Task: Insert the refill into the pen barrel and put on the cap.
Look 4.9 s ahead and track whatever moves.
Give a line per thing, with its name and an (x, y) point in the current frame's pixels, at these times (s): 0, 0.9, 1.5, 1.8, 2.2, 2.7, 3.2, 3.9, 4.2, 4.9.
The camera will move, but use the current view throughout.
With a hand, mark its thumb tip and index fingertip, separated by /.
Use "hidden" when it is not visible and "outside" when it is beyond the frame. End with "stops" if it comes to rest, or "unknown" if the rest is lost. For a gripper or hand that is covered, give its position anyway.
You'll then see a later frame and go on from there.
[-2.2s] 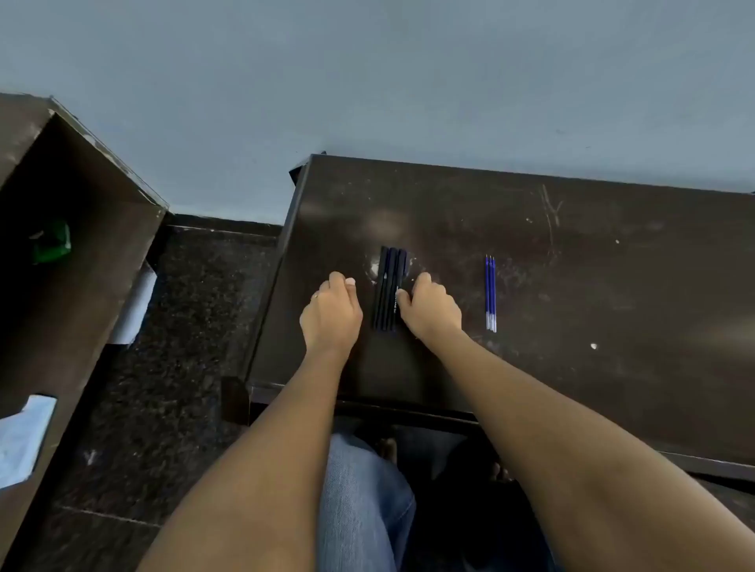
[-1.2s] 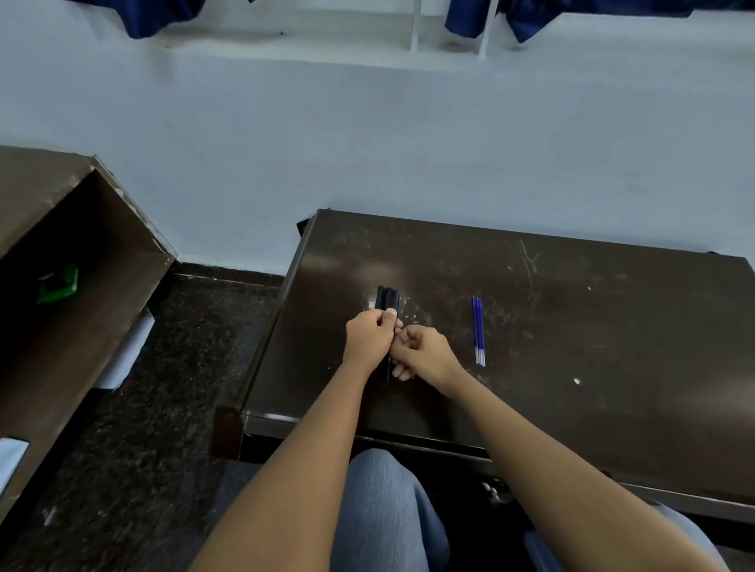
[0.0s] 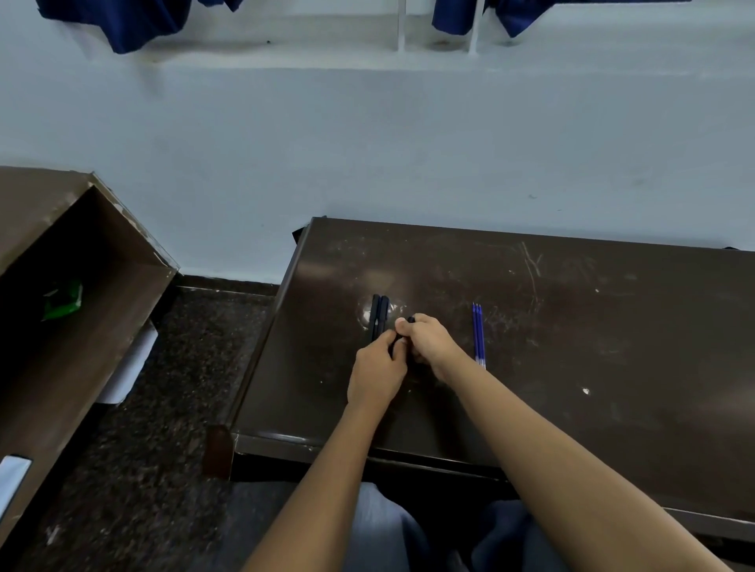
black pen barrel: (394, 341) (376, 328) (389, 317) (396, 310) (402, 312) (410, 314) (412, 310) (407, 313) (404, 312) (395, 313)
black pen cap: (409, 321) (400, 355) (410, 356) stops
blue-tipped pen grip section: hidden (384, 309) (404, 302) (415, 295) (424, 287) (419, 282) (423, 291) (415, 295) (419, 296) (412, 303)
left hand: (400, 337)/(406, 343) (376, 320)/(386, 324) (394, 314)/(394, 326) (399, 305)/(403, 326) (405, 296)/(413, 322) (412, 293)/(427, 314) (412, 300)/(414, 306) (399, 302)/(407, 312) (406, 308)/(408, 315) (397, 310)/(399, 312)
right hand: (397, 322)/(400, 332) (396, 367)/(405, 346) (392, 296)/(395, 308) (400, 295)/(403, 298) (409, 289)/(408, 287) (419, 285)/(402, 278) (422, 296)/(409, 291) (418, 305)/(412, 298) (407, 298)/(410, 299) (403, 310)/(398, 294)

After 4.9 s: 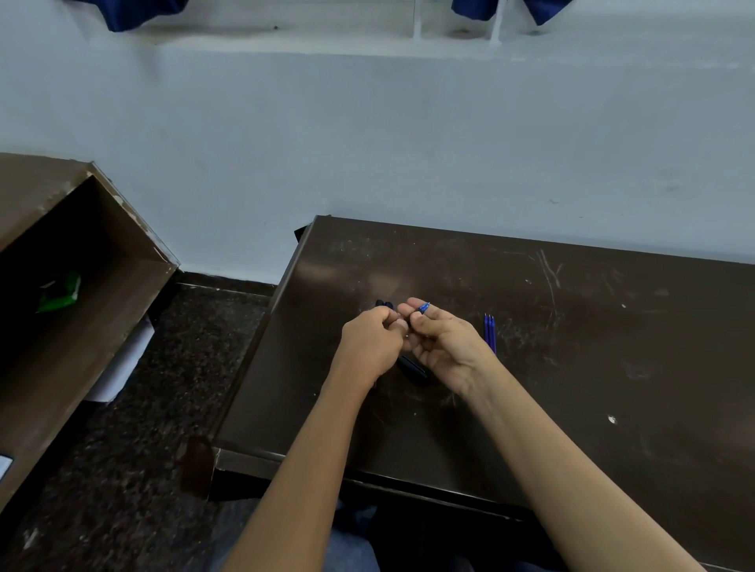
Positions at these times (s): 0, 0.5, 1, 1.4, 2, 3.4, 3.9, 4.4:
black pen barrel: (399, 322) (392, 322) (384, 330) (379, 327) (375, 325) (373, 319) (374, 316) (393, 315)
blue-tipped pen grip section: (419, 311) (416, 313) (451, 303) (414, 353) hidden (417, 362) stops
blue ink refill: hidden hidden (402, 321) (393, 314) (388, 315) (404, 279) stops
left hand: (401, 319)/(403, 321) (399, 321)/(404, 331) (381, 325)/(395, 331) (370, 318)/(385, 325) (374, 317)/(384, 319) (370, 327)/(380, 317) (372, 324)/(380, 314) (398, 311)/(404, 309)
right hand: (408, 319)/(403, 301) (407, 315)/(402, 304) (445, 311)/(439, 288) (422, 359)/(414, 349) (388, 326)/(379, 325) (425, 279)/(418, 278) (422, 278)/(418, 276) (477, 314)/(484, 316)

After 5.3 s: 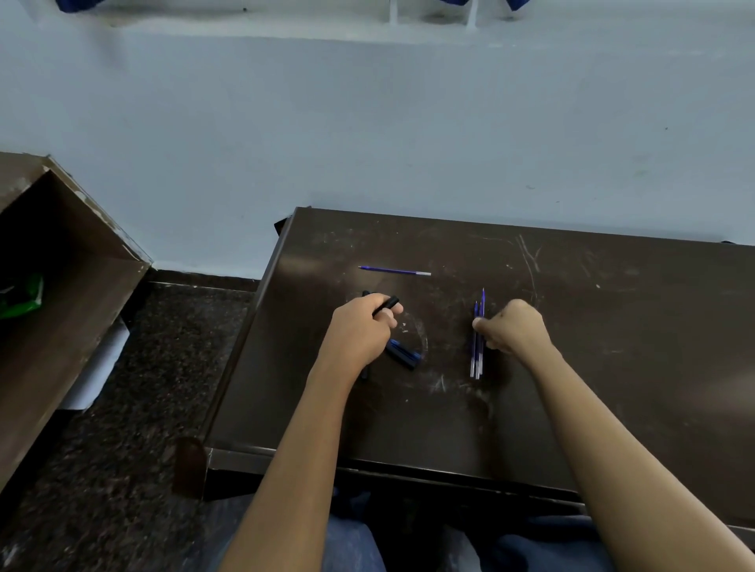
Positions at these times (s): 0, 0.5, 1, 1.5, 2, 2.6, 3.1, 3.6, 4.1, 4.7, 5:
black pen barrel: (385, 307) (392, 300) (384, 296) (389, 299) (398, 306) (399, 309) (422, 295) (425, 286) (420, 286) (422, 289) (409, 294)
blue-tipped pen grip section: (406, 350) (406, 350) (406, 350) (401, 340) (470, 272) (461, 268) (451, 270) stops
blue ink refill: (481, 330) (450, 261) (400, 278) (406, 284) (417, 293) (420, 294) hidden hidden hidden hidden hidden
left hand: (385, 309)/(396, 302) (390, 301)/(409, 302) (381, 297)/(398, 295) (385, 299)/(402, 296) (397, 306)/(417, 303) (398, 309)/(416, 304) (413, 289)/(429, 310) (419, 283)/(429, 301) (415, 287)/(418, 287) (421, 279)/(428, 293) (420, 289)/(420, 290)
right hand: (479, 323)/(493, 338) (455, 252)/(449, 259) (407, 312)/(408, 309) (404, 347)/(409, 338) (458, 273)/(457, 269) (450, 267)/(449, 266) (441, 271)/(435, 272) (442, 271)/(437, 267) (438, 273)/(434, 268) stops

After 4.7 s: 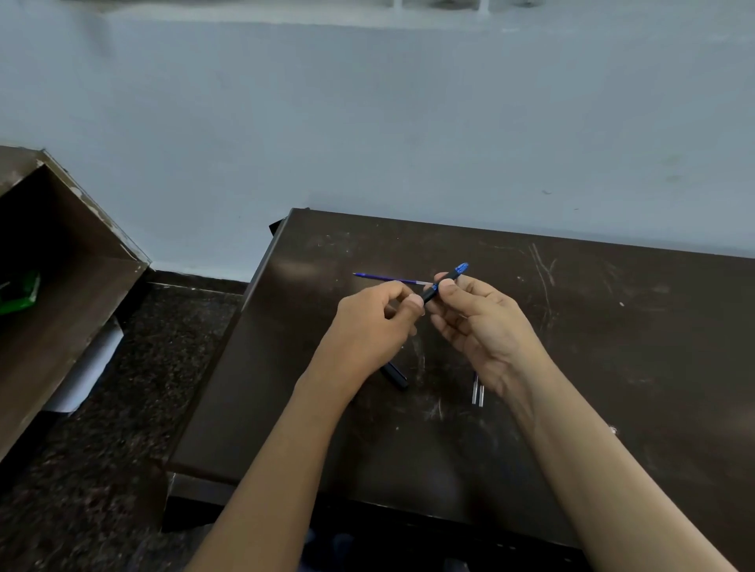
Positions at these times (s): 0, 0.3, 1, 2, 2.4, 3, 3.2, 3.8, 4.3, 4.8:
black pen barrel: (416, 302) (402, 308) (423, 303) (416, 310) (414, 311) (419, 307) (416, 307) (373, 309) (374, 314) (415, 318)
black pen cap: (395, 375) (395, 375) (395, 375) (395, 375) (395, 375) (395, 375) (395, 375) (395, 375) (411, 347) (470, 283)
blue-tipped pen grip section: (449, 277) (448, 280) (449, 279) (445, 279) (442, 279) (443, 281) (442, 281) (398, 291) (401, 297) (442, 300)
left hand: (416, 290)/(424, 306) (415, 301)/(415, 303) (417, 293)/(423, 314) (411, 286)/(418, 313) (410, 291)/(419, 318) (413, 300)/(430, 316) (410, 305)/(422, 314) (370, 309)/(373, 314) (373, 312)/(375, 314) (403, 319)/(416, 326)
right hand: (436, 282)/(432, 278) (431, 283)/(429, 282) (432, 282)/(435, 293) (428, 283)/(428, 294) (424, 284)/(423, 296) (441, 282)/(424, 264) (438, 282)/(427, 273) (408, 359)/(396, 320) (414, 351)/(406, 338) (463, 284)/(476, 267)

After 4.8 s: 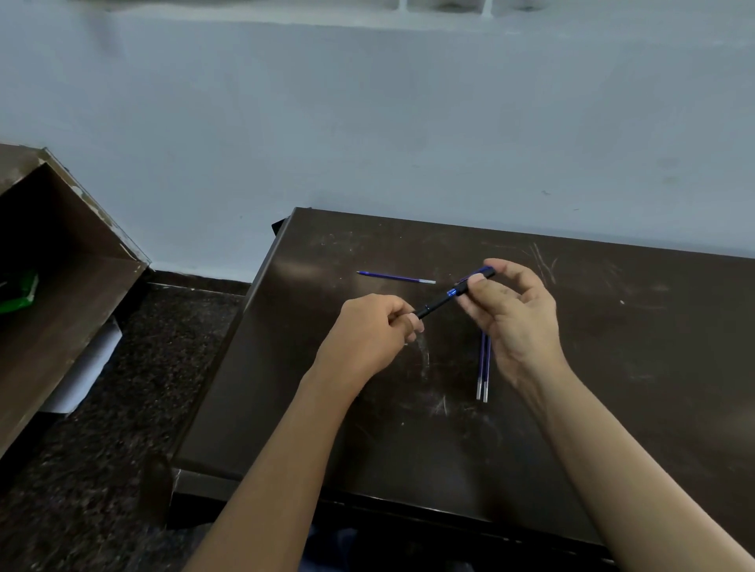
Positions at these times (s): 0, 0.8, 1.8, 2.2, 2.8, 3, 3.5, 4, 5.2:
black pen barrel: (423, 311) (422, 313) (422, 373) (417, 368) (415, 375) stops
black pen cap: (475, 278) (445, 292) (427, 326) stops
black pen with blue tip: hidden hidden hidden hidden (367, 338) (367, 341) (383, 342) (368, 308) (391, 318)
black pen cap: hidden hidden hidden hidden (367, 309) (368, 312) (384, 312) (379, 277) (409, 316)
left hand: (410, 314)/(423, 321) (424, 316)/(422, 328) (397, 334)/(386, 316) (380, 329)/(375, 313) (359, 316)/(355, 304) (348, 315)/(350, 305) (351, 307)/(350, 311) (360, 305)/(359, 307) (404, 309)/(387, 322)
right hand: (469, 279)/(482, 263) (426, 301)/(449, 273) (422, 346)/(429, 326) (428, 338)/(430, 326) (373, 341)/(369, 329) (363, 356)/(362, 351) (381, 354)/(387, 342) (366, 324)/(370, 318) (405, 289)/(406, 318)

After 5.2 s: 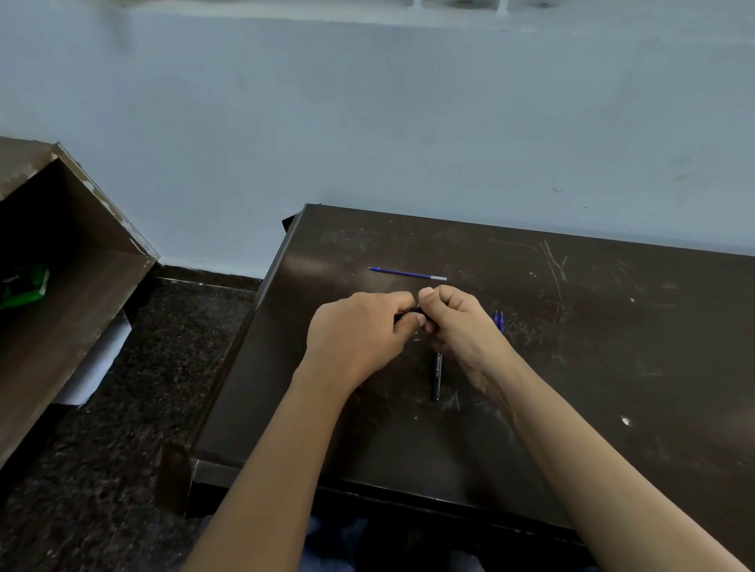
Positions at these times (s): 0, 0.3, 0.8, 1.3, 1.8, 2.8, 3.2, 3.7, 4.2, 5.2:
black pen with blue tip: (407, 314) (388, 316) (377, 300) (392, 312) (409, 315) (402, 317) (407, 316) (406, 310) stops
black pen cap: (427, 311) (461, 303) (401, 379) stops
left hand: (420, 305)/(404, 317) (398, 301)/(389, 319) (373, 291)/(368, 300) (390, 314)/(390, 322) (414, 305)/(412, 340) (415, 318)/(408, 325) (423, 322)/(408, 312) (421, 311)/(411, 306) (419, 303)/(408, 307) (405, 301)/(415, 312)
right hand: (420, 285)/(422, 314) (462, 281)/(455, 300) (401, 378)/(393, 369) (406, 302)/(403, 323) (414, 303)/(412, 313) (406, 301)/(403, 303) (418, 309)/(416, 289) (418, 298)/(419, 287) (420, 303)/(417, 286) (422, 301)/(418, 277)

